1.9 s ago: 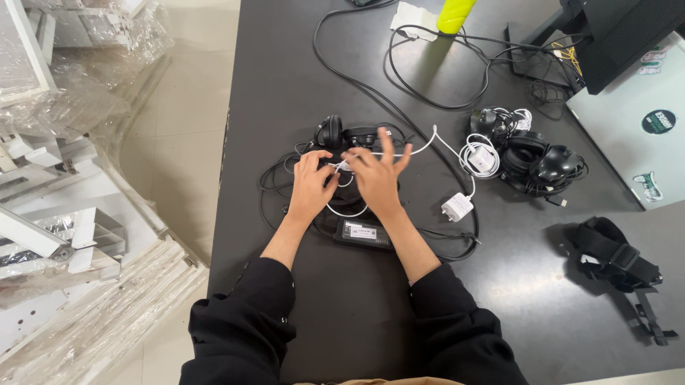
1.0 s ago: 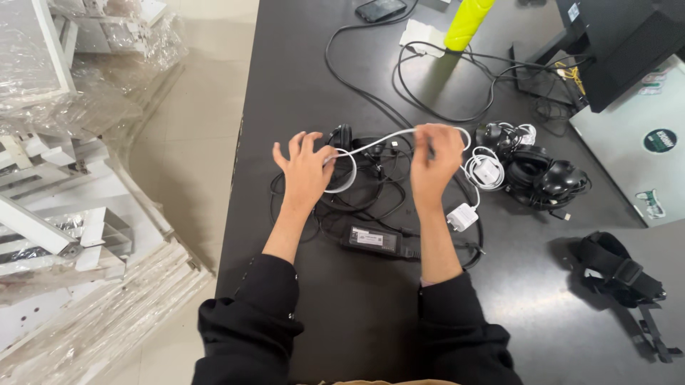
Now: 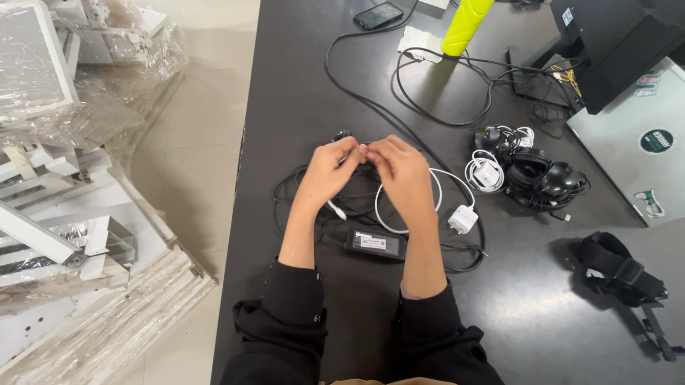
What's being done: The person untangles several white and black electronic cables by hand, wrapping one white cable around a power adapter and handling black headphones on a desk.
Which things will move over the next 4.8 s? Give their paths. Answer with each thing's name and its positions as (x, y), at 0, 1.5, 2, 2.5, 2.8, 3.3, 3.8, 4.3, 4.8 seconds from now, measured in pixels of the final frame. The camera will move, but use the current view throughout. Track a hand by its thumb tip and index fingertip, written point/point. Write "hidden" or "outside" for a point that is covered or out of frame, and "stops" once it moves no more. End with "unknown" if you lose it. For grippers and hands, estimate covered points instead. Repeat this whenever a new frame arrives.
white charger with cable: (417, 203) (381, 160) (380, 182) (379, 191) (373, 193) (401, 172) (386, 197) (373, 174) (332, 147)
left hand: (363, 147)/(355, 161) (252, 125)/(254, 125) (363, 163)/(374, 163) (374, 157)/(391, 126) (391, 170)/(388, 113) (378, 205)/(381, 199) (369, 159)/(365, 191) (317, 125)/(337, 140) (246, 124)/(255, 95)
right hand: (370, 151)/(371, 146) (408, 165)/(405, 159) (377, 179)/(376, 171) (389, 146)/(381, 151) (389, 155)/(393, 144) (415, 142)/(418, 137) (379, 170)/(378, 164) (389, 156)/(389, 147) (385, 193)/(387, 192)

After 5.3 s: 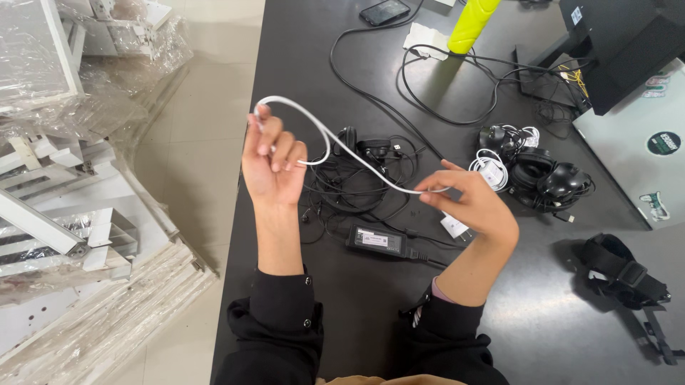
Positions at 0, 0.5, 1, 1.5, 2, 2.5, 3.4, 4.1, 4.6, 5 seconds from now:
white charger with cable: (348, 152) (376, 155) (360, 163) (348, 162) (336, 174) (343, 161) (384, 175) (386, 200) (346, 145) (334, 152)
left hand: (250, 115)/(264, 108) (340, 137)/(358, 121) (342, 127)/(363, 131) (311, 122)/(320, 127) (302, 121)/(311, 99) (318, 122)/(342, 120) (354, 144)/(376, 166) (379, 158)/(381, 187) (273, 117)/(289, 116) (272, 119)/(264, 92)
right hand: (421, 197)/(428, 194) (425, 172)/(426, 159) (361, 179)/(376, 172) (368, 185)/(369, 176) (385, 211)/(387, 207) (405, 178)/(409, 179) (426, 144)/(410, 137) (401, 167)/(398, 189) (383, 178)/(384, 182) (385, 183)/(380, 182)

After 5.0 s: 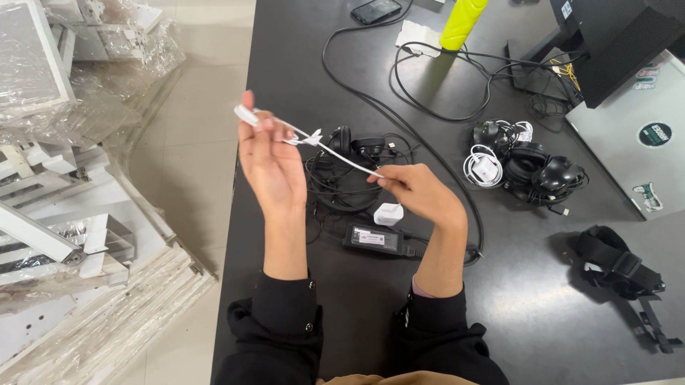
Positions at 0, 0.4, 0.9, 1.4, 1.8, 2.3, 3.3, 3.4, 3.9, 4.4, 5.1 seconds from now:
white charger with cable: (326, 152) (341, 156) (383, 181) (358, 170) (336, 158) (353, 148) (349, 144) (350, 144) (368, 148) (370, 186) (386, 190)
left hand: (263, 121)/(253, 94) (353, 146)/(360, 124) (385, 170)/(382, 186) (336, 142)/(355, 160) (280, 128)/(295, 136) (314, 126)/(328, 137) (293, 121)/(315, 144) (294, 121)/(317, 145) (336, 130)/(342, 143) (371, 148)/(373, 130) (380, 166)/(382, 158)
right hand: (379, 182)/(374, 181) (375, 196)/(365, 185) (387, 169)/(389, 160) (363, 183)/(358, 157) (351, 212)/(348, 184) (400, 145)/(402, 119) (370, 162)/(353, 145) (368, 163)/(357, 150) (375, 155)/(380, 158) (368, 192)/(378, 182) (379, 187)/(387, 170)

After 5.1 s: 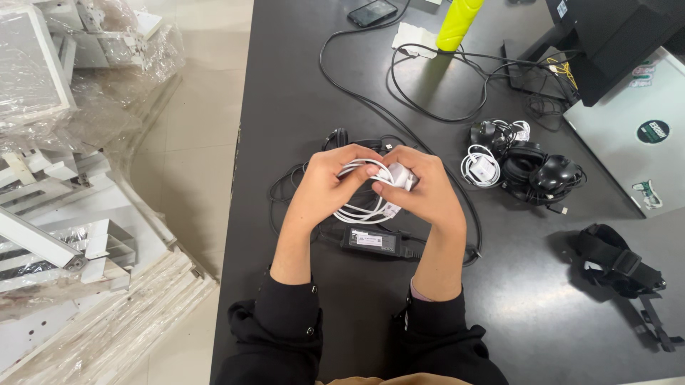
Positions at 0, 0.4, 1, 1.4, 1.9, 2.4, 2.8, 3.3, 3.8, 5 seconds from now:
white charger with cable: (372, 188) (355, 163) (320, 160) (366, 160) (498, 146) (491, 149) (484, 151) (495, 153) stops
left hand: (375, 165)/(377, 157) (338, 129)/(340, 131) (321, 126)/(326, 130) (338, 133)/(335, 129) (338, 139)/(327, 120) (334, 139)/(331, 126) (337, 138)/(333, 128) (325, 135)/(335, 129) (333, 141)/(340, 131) (374, 182)/(372, 160)
right hand: (375, 186)/(382, 169) (364, 164)/(379, 122) (357, 155)/(366, 112) (394, 143)/(391, 126) (509, 131)/(514, 121) (491, 140)/(521, 125) (483, 144)/(520, 125) (449, 143)/(465, 118) (342, 185)/(346, 149) (351, 198)/(344, 191)

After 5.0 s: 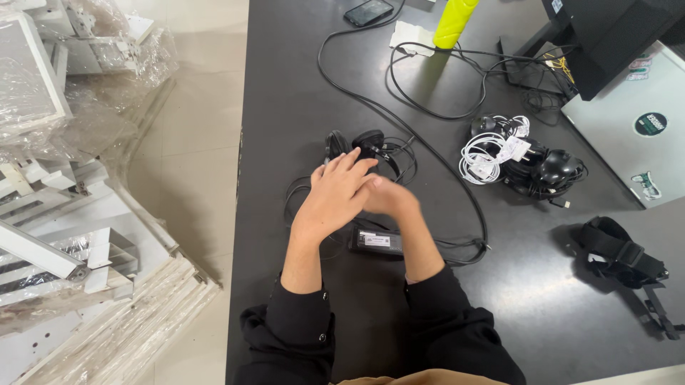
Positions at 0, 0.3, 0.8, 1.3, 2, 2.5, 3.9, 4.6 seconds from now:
black headset with cord: (359, 158) (362, 159) (370, 167) (367, 170) (365, 178) (364, 187) (368, 198) (368, 198)
thin black wired earphones: hidden hidden hidden hidden hidden (363, 167) (376, 144) (377, 141)
left hand: (376, 182)/(374, 160) (371, 182)/(376, 163) (368, 193)/(370, 147) (361, 190)/(356, 159) (348, 180)/(349, 167) (349, 169)/(352, 158) (367, 146)/(359, 153) (353, 147)/(351, 140)
right hand: (353, 198)/(346, 191) (376, 191)/(366, 172) (379, 178)/(374, 154) (373, 177)/(367, 155) (368, 191)/(360, 167) (371, 174)/(361, 157) (381, 145)/(376, 145) (392, 148)/(386, 140)

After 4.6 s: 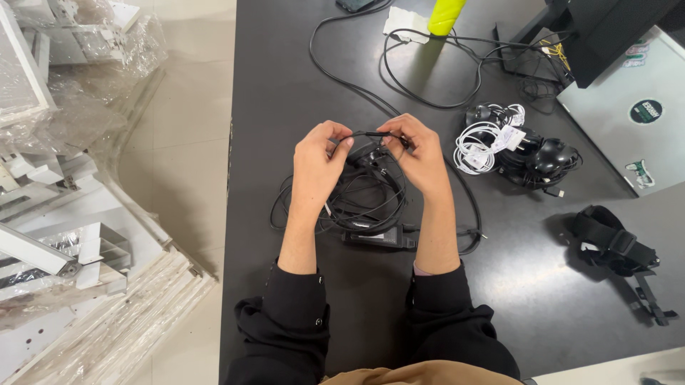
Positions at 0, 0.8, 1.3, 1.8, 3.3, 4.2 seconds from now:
thin black wired earphones: (371, 134) (376, 129) (382, 124) (401, 116) (414, 138) (414, 141)
left hand: (347, 139)/(346, 133) (338, 141)/(339, 133) (307, 115)/(299, 130) (257, 122)/(261, 128) (352, 151)/(347, 151) (340, 168)/(331, 139)
right hand: (387, 141)/(381, 133) (425, 128)/(419, 92) (439, 127)/(466, 90) (494, 115)/(522, 96) (548, 140)/(517, 131) (491, 134)/(489, 110)

